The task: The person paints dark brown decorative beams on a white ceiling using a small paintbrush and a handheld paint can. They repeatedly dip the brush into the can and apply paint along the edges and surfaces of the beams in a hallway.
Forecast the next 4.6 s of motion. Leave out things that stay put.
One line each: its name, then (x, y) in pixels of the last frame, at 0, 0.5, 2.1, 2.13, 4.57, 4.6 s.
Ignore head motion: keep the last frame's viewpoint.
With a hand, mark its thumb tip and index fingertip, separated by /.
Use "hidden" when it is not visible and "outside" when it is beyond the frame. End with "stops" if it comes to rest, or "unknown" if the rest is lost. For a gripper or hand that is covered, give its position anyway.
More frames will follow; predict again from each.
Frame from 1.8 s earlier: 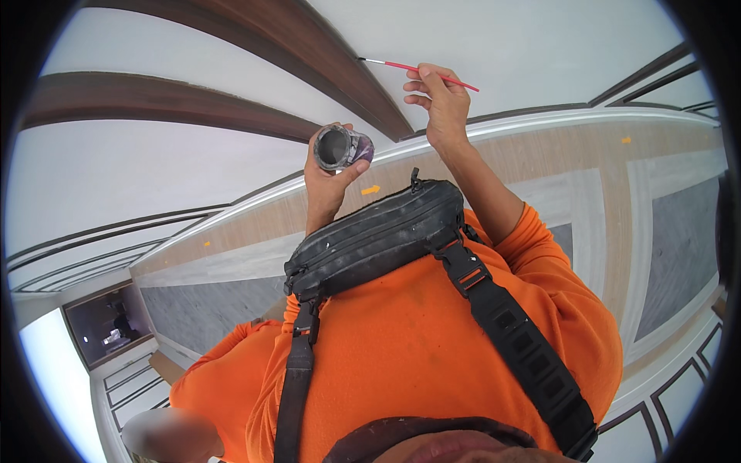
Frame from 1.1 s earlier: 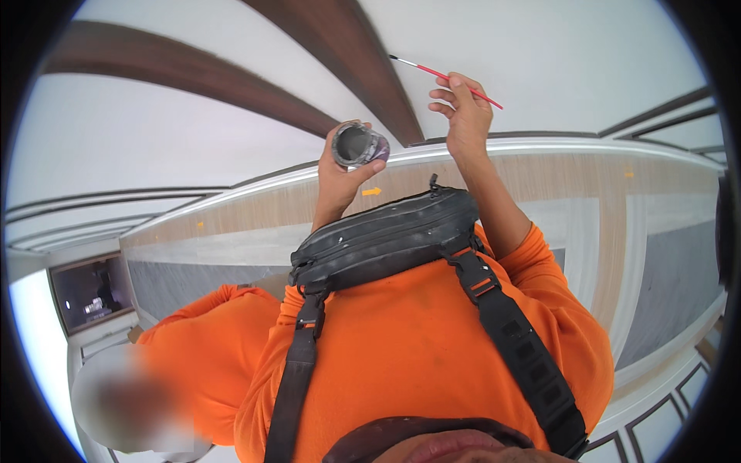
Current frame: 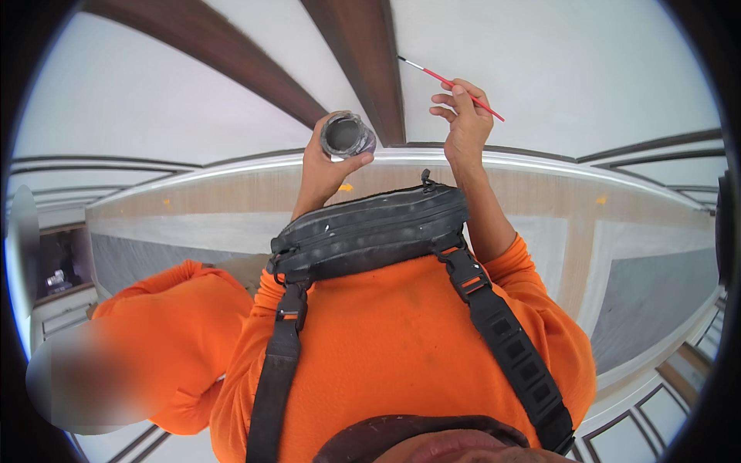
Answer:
small red paintbrush: (452, 84) (402, 102) (413, 93) (411, 96) (395, 98) (395, 104)
small purple paint can: (347, 135) (350, 134) (353, 111) (354, 112) (349, 115) (351, 121)
left hand: (372, 156)/(349, 116) (375, 152)/(347, 116) (378, 130)/(350, 95) (378, 130)/(350, 96) (371, 140)/(350, 104) (373, 140)/(353, 104)
right hand: (459, 86)/(455, 83) (390, 105)/(390, 103) (402, 100)/(398, 97) (403, 100)/(399, 97) (418, 100)/(407, 100) (419, 104)/(409, 104)

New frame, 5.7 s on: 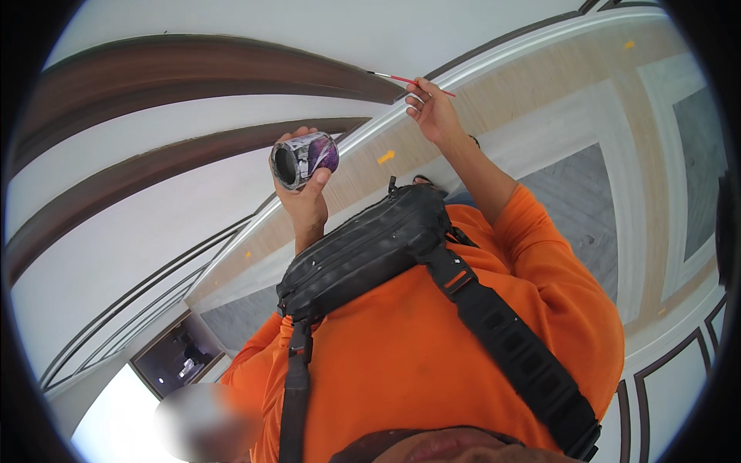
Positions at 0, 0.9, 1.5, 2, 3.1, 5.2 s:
small red paintbrush: (412, 82) (415, 79) (414, 77) (416, 79) (447, 68) hidden
small purple paint can: (302, 160) (298, 169) (297, 171) (297, 171) (309, 177) (313, 137)
left hand: (327, 168)/(288, 134) (324, 177)/(281, 146) (325, 176)/(280, 147) (324, 177)/(279, 148) (338, 178)/(297, 161) (343, 145)/(307, 108)
right hand: (423, 81)/(418, 82) (420, 77)/(417, 78) (420, 76)/(417, 77) (422, 78)/(420, 79) (457, 69)/(451, 64) unknown

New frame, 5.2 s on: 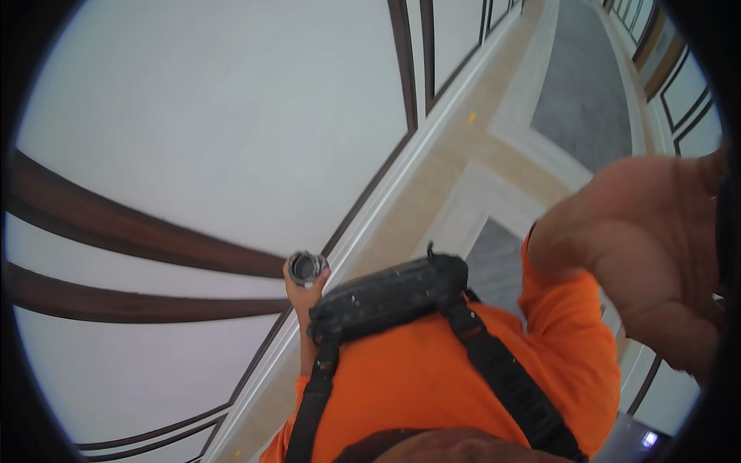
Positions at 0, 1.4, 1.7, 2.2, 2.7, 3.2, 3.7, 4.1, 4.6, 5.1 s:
small red paintbrush: hidden (442, 43) (442, 49) (466, 48) (465, 52) (466, 52) (461, 40) (476, 47) (483, 57) (474, 62)
small purple paint can: (306, 269) (423, 78) (425, 80) (438, 80) (440, 71) (434, 75) (441, 63) (442, 60) (442, 58) (432, 53)
left hand: (328, 267)/(297, 250) (435, 88)/(419, 70) (437, 90)/(421, 73) (446, 91)/(435, 71) (439, 85)/(445, 69) (434, 89)/(443, 72) (440, 76)/(445, 58) (444, 73)/(446, 57) (445, 70)/(446, 55) (437, 64)/(435, 47)

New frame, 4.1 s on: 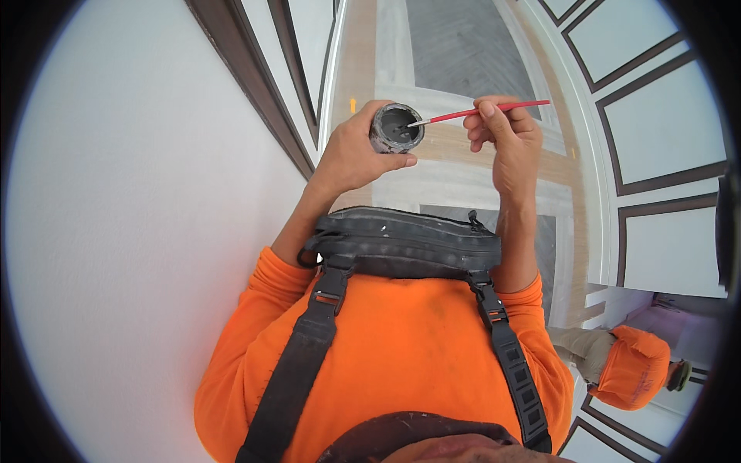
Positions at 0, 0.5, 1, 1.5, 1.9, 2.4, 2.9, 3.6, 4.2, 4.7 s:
small red paintbrush: (477, 111) (475, 112) (449, 115) (432, 101) (446, 82) outside hidden hidden hidden hidden
small purple paint can: (396, 128) (394, 124) (377, 127) (356, 134) (349, 133) (355, 132) stops
left hand: (414, 162)/(397, 115) (416, 156)/(393, 108) (403, 155)/(374, 106) (388, 153)/(340, 117) (382, 149)/(336, 116) (387, 152)/(344, 118) stops
right hand: (486, 102)/(478, 102) (490, 99)/(482, 108) (470, 108)/(461, 113) (457, 100)/(447, 102) (465, 83)/(456, 82) outside unknown

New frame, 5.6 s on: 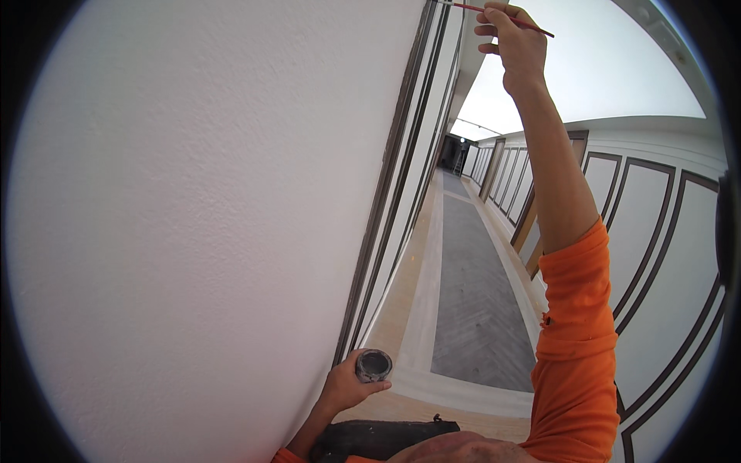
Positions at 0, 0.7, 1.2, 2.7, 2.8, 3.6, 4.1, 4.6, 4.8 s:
small red paintbrush: (496, 14) (503, 10) (513, 11) (506, 13) (505, 12) (494, 17) (492, 19) stops
right hand: (493, 14)/(490, 11) (491, 8)/(487, 4) (495, 5)/(492, 2) (486, 9)/(483, 6) (485, 11)/(483, 8) (486, 11)/(484, 9) (483, 22)/(479, 19) stops

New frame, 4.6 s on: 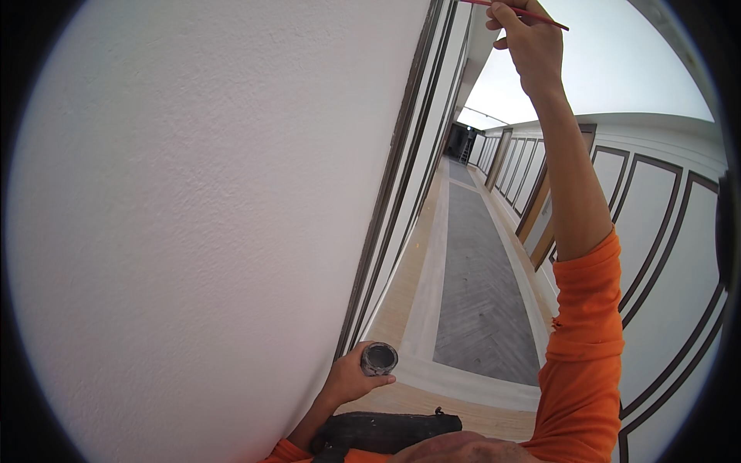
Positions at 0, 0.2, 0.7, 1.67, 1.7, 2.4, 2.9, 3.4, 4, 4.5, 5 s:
small red paintbrush: (507, 8) (508, 8) (516, 1) (524, 303) (516, 318) (502, 344) (562, 78) hidden hidden hidden hidden
small purple paint can: (379, 359) (379, 359) (379, 359) (373, 362) (375, 361) (406, 362) (400, 350) (388, 351) stops
left hand: (394, 379)/(376, 349) (395, 379)/(376, 349) (394, 380)/(374, 348) (388, 383)/(376, 352) (390, 383)/(377, 352) (422, 382)/(410, 348) (415, 372)/(402, 340) (402, 372)/(390, 343) stops
right hand: (500, 10)/(496, 8) (500, 7)/(496, 4) outside (535, 309)/(529, 307) (525, 324)/(520, 321) (511, 352)/(507, 349) (577, 84)/(563, 73) (521, 2)/outside (511, 5)/outside (506, 12)/(494, 8) (513, 16)/(502, 12)

